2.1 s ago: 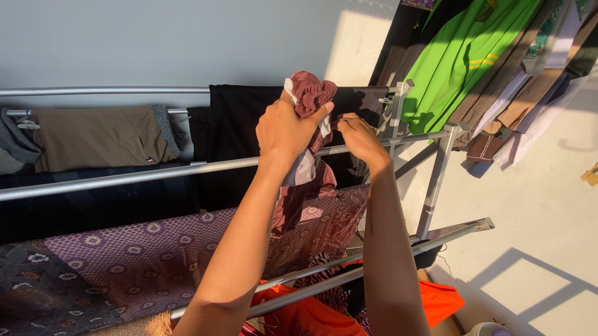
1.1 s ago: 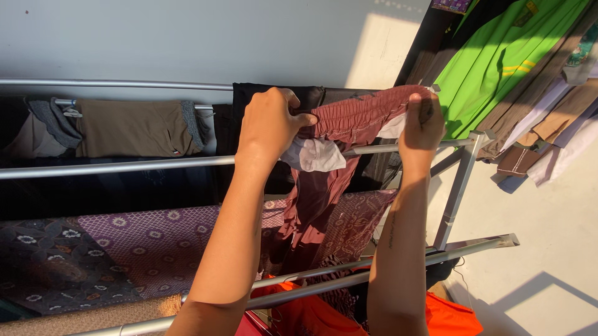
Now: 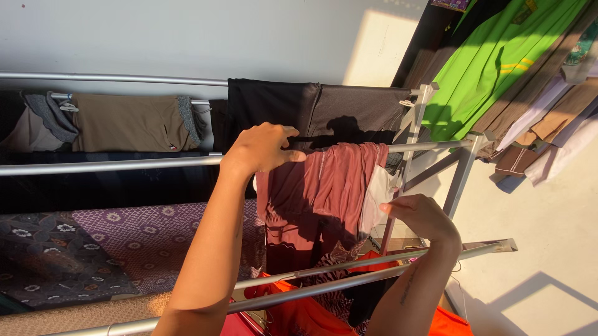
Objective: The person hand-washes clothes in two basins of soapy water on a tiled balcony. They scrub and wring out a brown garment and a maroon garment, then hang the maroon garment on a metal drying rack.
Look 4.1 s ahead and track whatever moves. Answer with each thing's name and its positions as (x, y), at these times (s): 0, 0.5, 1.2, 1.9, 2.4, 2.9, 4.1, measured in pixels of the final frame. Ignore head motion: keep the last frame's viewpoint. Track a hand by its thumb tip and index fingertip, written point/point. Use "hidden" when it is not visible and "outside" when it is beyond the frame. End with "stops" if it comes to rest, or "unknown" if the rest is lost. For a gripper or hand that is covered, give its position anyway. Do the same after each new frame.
maroon pants: (318, 191) (316, 193) (327, 199) (316, 188) (306, 168) (303, 170) (346, 170)
left hand: (302, 160)/(293, 135) (269, 142)/(265, 140) (270, 161)/(261, 132) (362, 150)/(352, 137) (354, 129)/(355, 128) (372, 138)/(365, 126) (348, 124)/(346, 125)
right hand: (382, 206)/(390, 214) (370, 149)/(383, 140) (438, 172)/(450, 156) (392, 145)/(400, 148) (403, 129)/(403, 130) (406, 136)/(411, 140) (384, 129)/(383, 128)

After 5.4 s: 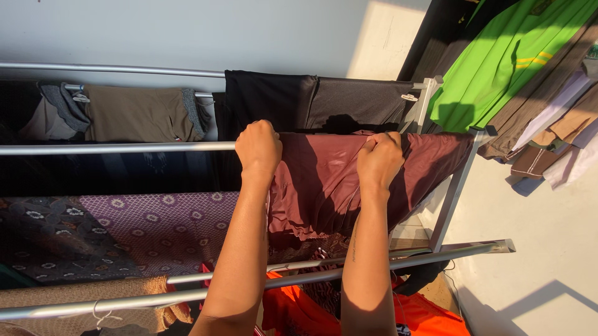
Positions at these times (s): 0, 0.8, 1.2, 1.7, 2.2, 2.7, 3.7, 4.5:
maroon pants: (341, 182) (352, 198) (350, 195) (319, 207) (332, 186) (336, 198) (322, 193) (322, 192)
left hand: (273, 135)/(271, 137) (279, 166)/(266, 173) (272, 147)/(267, 148) (249, 163)/(239, 158) (294, 145)/(270, 149) (281, 136)/(273, 140) (342, 139)/(332, 139) (338, 134)/(330, 132)
right hand: (374, 140)/(370, 141) (309, 145)/(309, 142) (307, 150)/(310, 155) (305, 160)/(310, 159) (362, 148)/(368, 143) (381, 168)/(386, 166) (361, 202)/(365, 205) (412, 163)/(412, 174)

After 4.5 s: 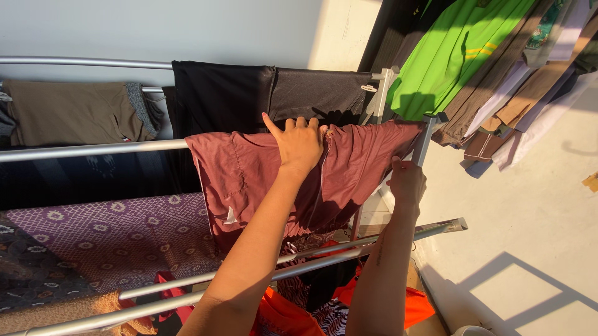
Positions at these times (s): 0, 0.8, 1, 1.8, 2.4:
maroon pants: (304, 184) (296, 182) (298, 183) (294, 187) (297, 195)
left hand: (322, 124)/(314, 122) (269, 127)/(242, 121) (260, 134)/(237, 140) (251, 132)/(235, 139) (310, 218)/(297, 192)
right hand: (393, 156)/(393, 167) (358, 134)/(354, 125) (302, 145)/(302, 134) (286, 146)/(302, 127) (320, 219)/(325, 201)

